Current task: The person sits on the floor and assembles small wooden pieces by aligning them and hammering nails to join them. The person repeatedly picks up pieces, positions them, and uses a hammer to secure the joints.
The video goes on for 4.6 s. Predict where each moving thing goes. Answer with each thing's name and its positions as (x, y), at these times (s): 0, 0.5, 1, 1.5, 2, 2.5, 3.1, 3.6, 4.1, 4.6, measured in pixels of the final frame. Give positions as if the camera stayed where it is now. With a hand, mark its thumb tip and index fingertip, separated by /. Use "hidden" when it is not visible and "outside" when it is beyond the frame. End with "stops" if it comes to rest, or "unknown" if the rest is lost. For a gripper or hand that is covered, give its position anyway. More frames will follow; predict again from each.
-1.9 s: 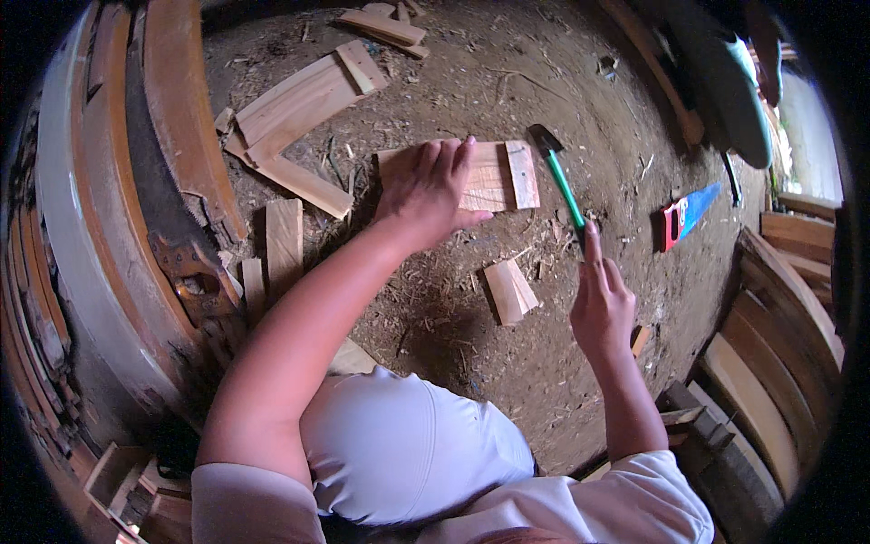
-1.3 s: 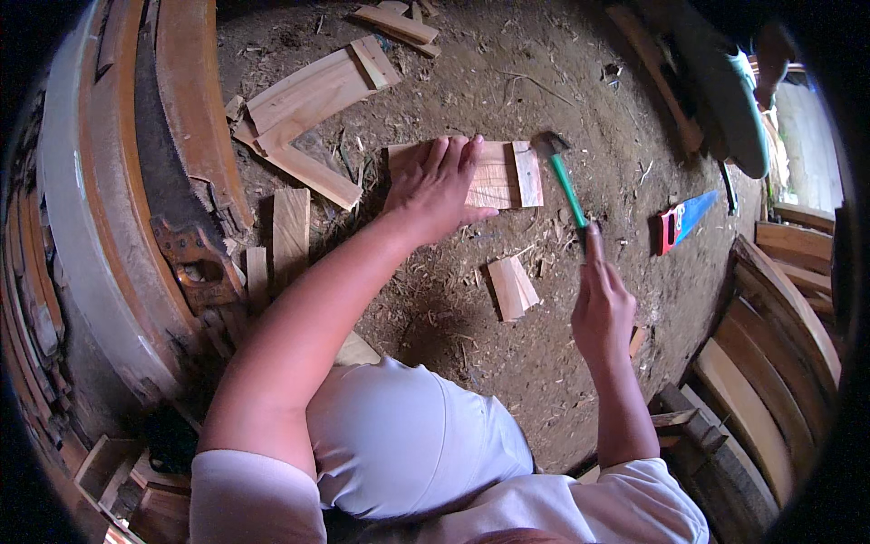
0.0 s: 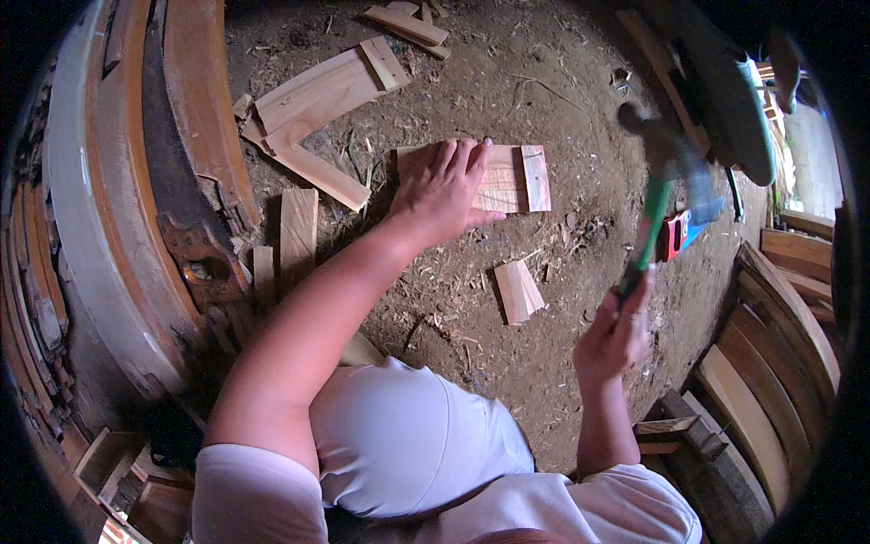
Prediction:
green-handled claw hammer: (651, 224) (592, 225) (651, 226) (581, 224) (666, 227) (577, 214) (576, 216) (622, 241) (600, 230) (599, 228)
wooden board with nailed end strips: (478, 180) (478, 185) (477, 179) (479, 184) (481, 179) (480, 179) (480, 179) (474, 174) (456, 164) (465, 169)
left hand: (497, 216)/(484, 139) (496, 223)/(484, 148) (497, 212)/(487, 138) (496, 217)/(487, 143) (503, 215)/(488, 139) (498, 213)/(488, 140) (497, 214)/(487, 139) (480, 215)/(477, 138) (443, 202)/(453, 128) (465, 229)/(461, 219)
right hand: (608, 292)/(635, 259) (586, 285)/(610, 242) (594, 294)/(628, 262) (590, 284)/(604, 242) (608, 292)/(639, 262) (583, 280)/(598, 235) (572, 280)/(587, 236) (607, 297)/(625, 261) (590, 283)/(614, 250) (585, 285)/(616, 247)

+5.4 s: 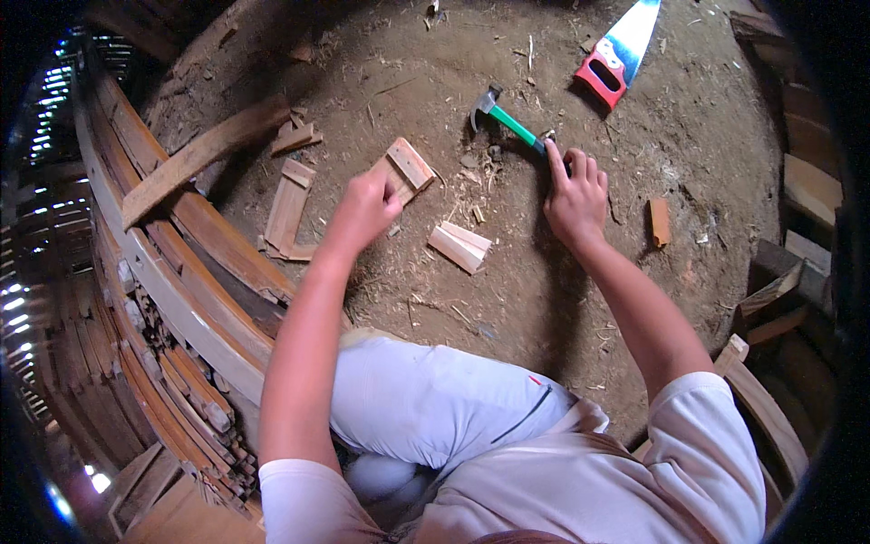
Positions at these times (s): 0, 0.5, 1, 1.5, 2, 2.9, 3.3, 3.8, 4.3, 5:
left hand: (395, 194)/(388, 189) (404, 173)/(407, 168) (348, 174)/(351, 178) (315, 193)/(325, 195) (338, 226)/(348, 229) (343, 221)/(347, 228) (350, 217)/(350, 227) (346, 219)/(350, 225) (361, 176)/(355, 190) (360, 169)/(353, 169)
right hand: (561, 191)/(554, 141) (567, 183)/(559, 138) (575, 174)/(564, 136) (429, 222)/(432, 179) (422, 200)/(450, 166) (421, 191)/(436, 172) stops

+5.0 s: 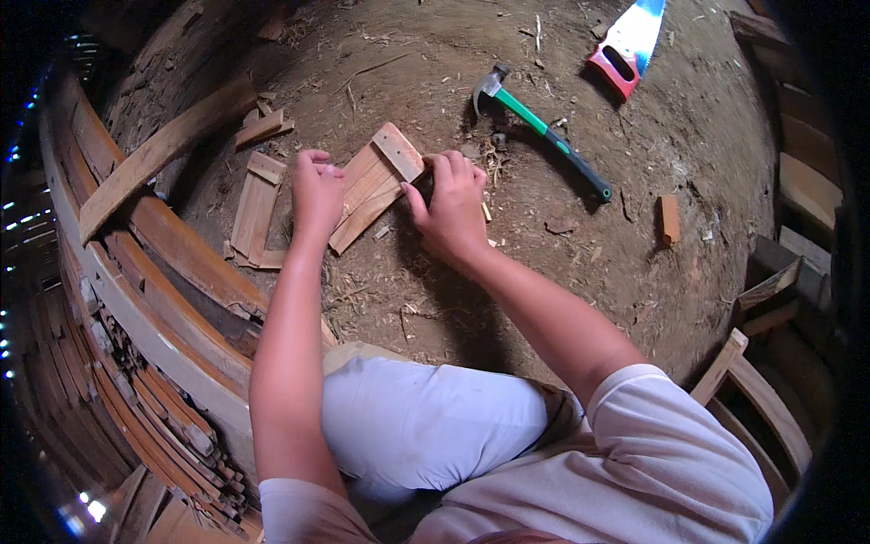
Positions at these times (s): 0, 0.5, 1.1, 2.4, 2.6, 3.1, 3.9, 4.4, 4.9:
green-handled claw hammer: (542, 128) (542, 128) (542, 128) (542, 128) (542, 128) (545, 117) (481, 211) (480, 219) (571, 194)
wooden board with nailed end strips: (370, 186) (369, 179) (332, 176) (368, 246) (388, 235) (381, 222) (381, 214) (387, 219) (380, 232)
left hand: (337, 162)/(329, 163) (395, 207)/(357, 156) (359, 201)/(314, 152) (388, 242)/(359, 205) (375, 222)/(368, 201) (384, 195)/(372, 214) (386, 191)/(369, 201) (390, 189)/(373, 200) (301, 209)/(327, 225)
right hand: (409, 187)/(429, 161) (410, 186)/(428, 162) (410, 188)/(423, 153) (359, 295)/(370, 270) (529, 195)/(549, 181) (567, 149)/(577, 140) (556, 276)/(552, 296) (548, 277)/(548, 293) (597, 244)/(605, 237)

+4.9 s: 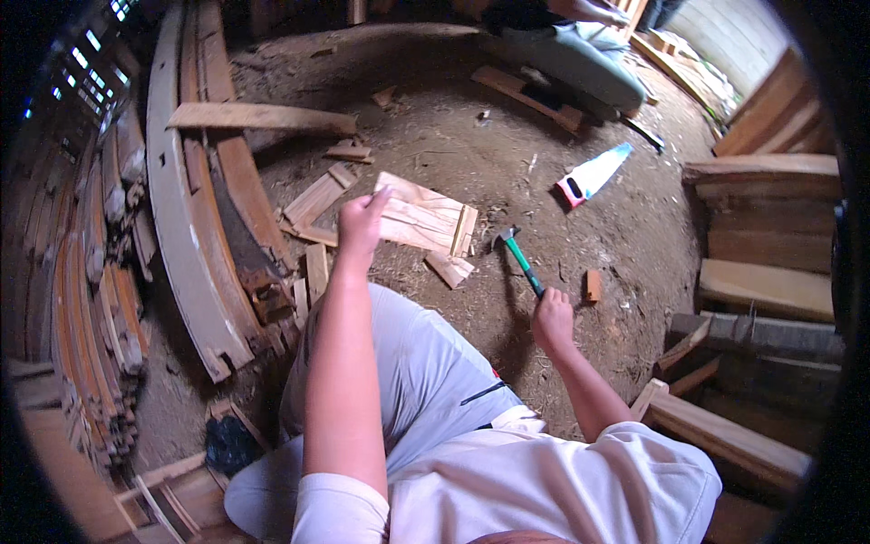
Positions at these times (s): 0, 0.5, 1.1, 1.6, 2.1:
wooden board with nailed end strips: (423, 218) (421, 205) (418, 205) (425, 194) (420, 231)
left hand: (387, 189)/(390, 208) (356, 179)/(373, 179) (364, 185)/(381, 184) (383, 200)/(398, 217) (394, 220)/(387, 231)
right hand: (539, 302)/(545, 298) (498, 227)/(487, 206) (478, 229)/(472, 196) (439, 214)/(478, 169) (420, 187)/(459, 188)

